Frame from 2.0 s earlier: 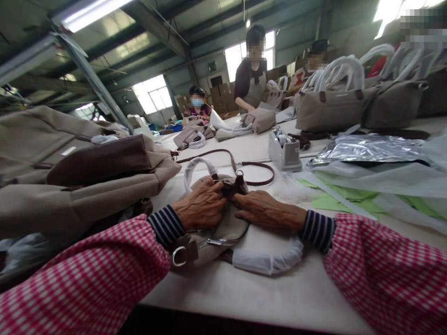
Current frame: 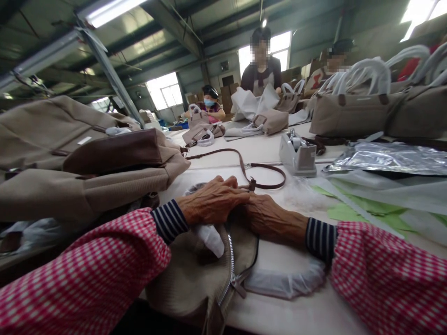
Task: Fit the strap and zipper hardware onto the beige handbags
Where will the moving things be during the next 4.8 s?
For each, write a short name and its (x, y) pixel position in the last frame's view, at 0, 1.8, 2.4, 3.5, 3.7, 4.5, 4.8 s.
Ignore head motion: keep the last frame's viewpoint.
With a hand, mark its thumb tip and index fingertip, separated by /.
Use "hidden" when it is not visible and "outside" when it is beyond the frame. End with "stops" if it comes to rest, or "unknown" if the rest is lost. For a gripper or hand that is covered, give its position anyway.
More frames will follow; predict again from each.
beige handbag with wrapped handles: (204, 262) (224, 282) (234, 279) (235, 279) (234, 282) (244, 273) (246, 274)
left hand: (230, 208)/(246, 207) (244, 212)/(237, 220) (243, 206)/(242, 217) (241, 210)/(242, 218) (245, 219)/(244, 225) (246, 229)/(246, 238) (244, 228)/(240, 237)
right hand: (242, 213)/(234, 212) (282, 245)/(288, 260) (245, 211)/(249, 216) (263, 232)/(259, 236) (263, 237)/(262, 244) (255, 241)/(255, 242) (320, 221)/(319, 226)

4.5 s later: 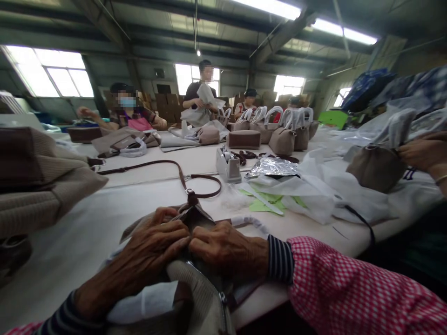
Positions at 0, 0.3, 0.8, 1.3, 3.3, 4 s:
beige handbag with wrapped handles: (185, 293) (187, 293) (187, 288) (184, 290) (190, 290) (175, 302)
left hand: (186, 243)/(187, 254) (184, 243)/(179, 255) (182, 238)/(177, 256) (182, 237)/(178, 254) (180, 238)/(169, 258) (180, 227)/(160, 248)
right hand: (195, 253)/(196, 255) (244, 217)/(244, 221) (263, 207)/(263, 212) (258, 203)/(263, 211) (197, 253)/(190, 245) (196, 263)/(200, 262)

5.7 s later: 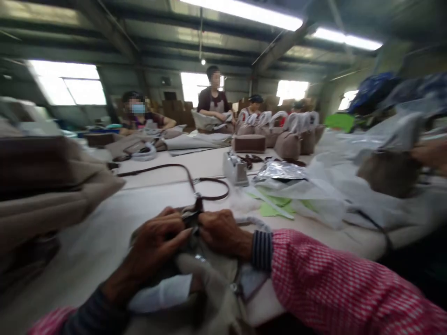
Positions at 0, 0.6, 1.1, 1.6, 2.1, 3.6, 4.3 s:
beige handbag with wrapped handles: (192, 288) (188, 304) (187, 308) (182, 295) (189, 276) (198, 227) (183, 280)
coiled brown strap with clasps: (251, 160) (251, 160) (251, 160) (251, 160) (251, 160) (247, 156) (239, 209)
right hand: (200, 230)/(202, 229) (198, 227)/(199, 226) (198, 226)/(199, 226) (200, 226)/(200, 223) (201, 224)/(201, 223) (248, 159)/(250, 157) (256, 224)/(245, 225)

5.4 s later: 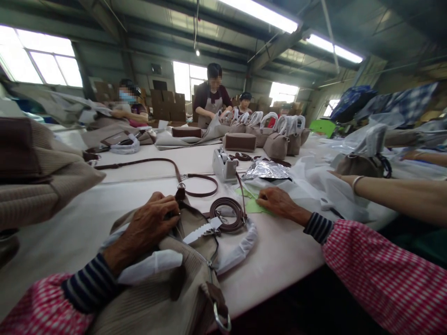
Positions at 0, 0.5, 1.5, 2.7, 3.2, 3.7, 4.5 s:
beige handbag with wrapped handles: (171, 274) (172, 279) (185, 254) hidden hidden (183, 260) (166, 295)
right hand: (259, 199)/(262, 202) (245, 198)/(241, 198) (266, 213)/(270, 218) (244, 213)/(248, 199) (294, 267)/(290, 255) (252, 257)/(253, 255) (225, 227)/(230, 234)

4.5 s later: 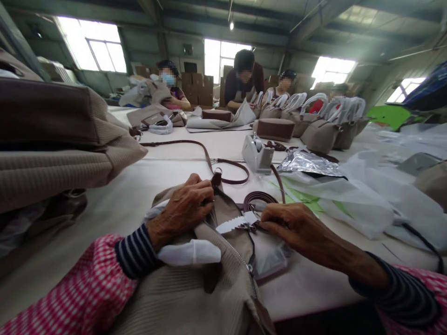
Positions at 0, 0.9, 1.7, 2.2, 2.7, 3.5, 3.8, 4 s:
beige handbag with wrapped handles: (199, 274) (194, 280) (191, 281) (191, 282) (197, 274) (198, 280) (200, 278) (200, 277)
coiled brown strap with clasps: (261, 207) (268, 208) (264, 205) (265, 203) (264, 191) (246, 198) stops
right hand: (261, 222)/(267, 231) (263, 203)/(269, 206) (259, 233)/(270, 241) (255, 222)/(258, 223) (248, 197)/(251, 203) (222, 206)/(226, 210) stops

